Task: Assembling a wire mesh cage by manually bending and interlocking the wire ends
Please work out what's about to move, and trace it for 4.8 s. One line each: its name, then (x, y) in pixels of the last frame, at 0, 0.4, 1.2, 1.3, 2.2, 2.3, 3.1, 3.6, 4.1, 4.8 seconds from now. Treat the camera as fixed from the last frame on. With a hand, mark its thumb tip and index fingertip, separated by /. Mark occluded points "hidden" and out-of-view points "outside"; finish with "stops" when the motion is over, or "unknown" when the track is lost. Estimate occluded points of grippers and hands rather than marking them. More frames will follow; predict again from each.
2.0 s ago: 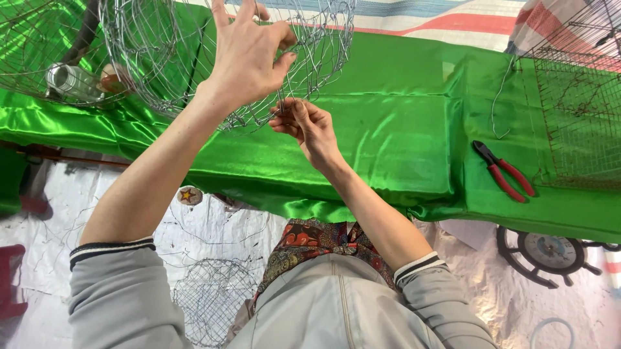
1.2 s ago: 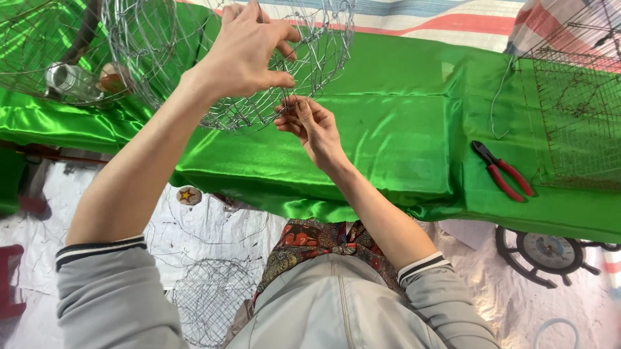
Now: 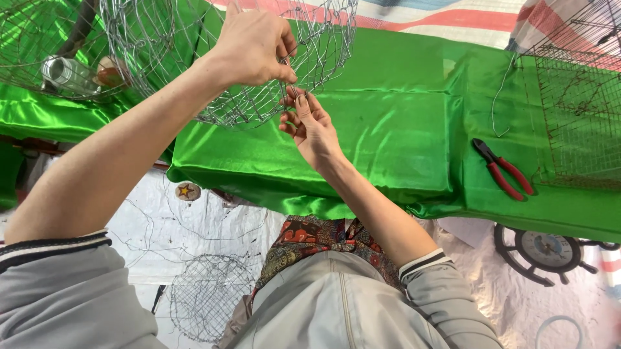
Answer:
round silver wire mesh cage: (228, 39) (227, 37) (229, 38) (229, 37) (231, 39) (230, 38) (228, 37) (230, 38) (228, 41) (243, 40)
left hand: (302, 85)/(293, 57) (299, 62)/(294, 36) (297, 74)/(272, 73) (300, 73)/(270, 74) (302, 64)/(266, 79) (304, 64)/(270, 77) (295, 63)/(270, 77) (307, 62)/(275, 74) (301, 64)/(275, 76) (321, 46)/(315, 28)
right hand: (300, 99)/(289, 92) (300, 97)/(291, 85) (300, 101)/(285, 101) (301, 101)/(286, 101) (299, 99)/(282, 91) (300, 98)/(283, 91) (298, 98)/(286, 88) (298, 99)/(284, 93) (296, 101)/(285, 101) (321, 84)/(313, 75)

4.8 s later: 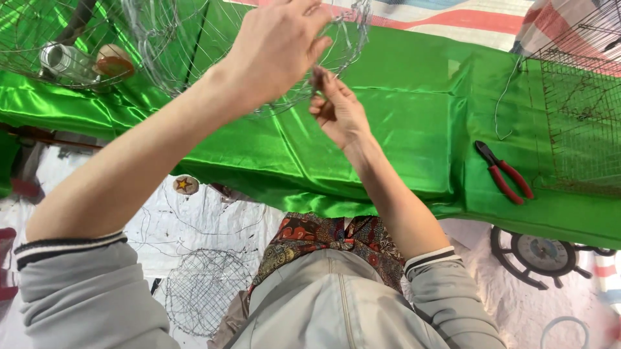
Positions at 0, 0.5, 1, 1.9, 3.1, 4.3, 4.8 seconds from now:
round silver wire mesh cage: (247, 29) (300, 57) (321, 69) (323, 80) (330, 70) (326, 69) (320, 67)
left hand: (329, 38)/(323, 19) (224, 145)/(224, 151) (225, 73)/(223, 68) (230, 86)/(238, 82) (272, 114)/(277, 120) (276, 116)/(285, 121) (278, 120)/(289, 123)
right hand: (326, 78)/(317, 68) (392, 80)/(387, 95) (409, 101)/(404, 98) (434, 64)/(436, 67) (394, 110)/(380, 121) (377, 114)/(361, 123) (372, 121)/(360, 122)

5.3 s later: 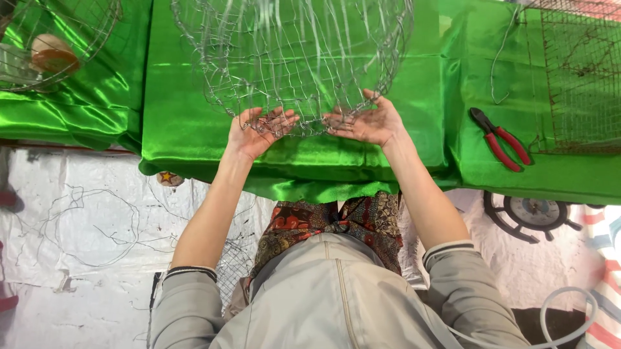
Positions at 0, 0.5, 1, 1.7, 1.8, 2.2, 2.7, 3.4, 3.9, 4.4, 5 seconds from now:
left hand: (258, 109)/(277, 109) (257, 109)/(279, 110) (253, 110)/(284, 112) (276, 125)/(286, 110) (281, 125)/(289, 108) (284, 121)/(288, 111) (284, 110)/(295, 111) (286, 116)/(293, 114) stops
right hand: (367, 91)/(338, 105) (362, 96)/(329, 107) (359, 115)/(335, 110) (351, 111)/(324, 110) (354, 109)/(326, 109) (340, 105)/(325, 111) (338, 112)/(323, 112) (336, 113)/(323, 114) (335, 116)/(323, 114) (335, 115)/(332, 109) (335, 116)/(331, 108)

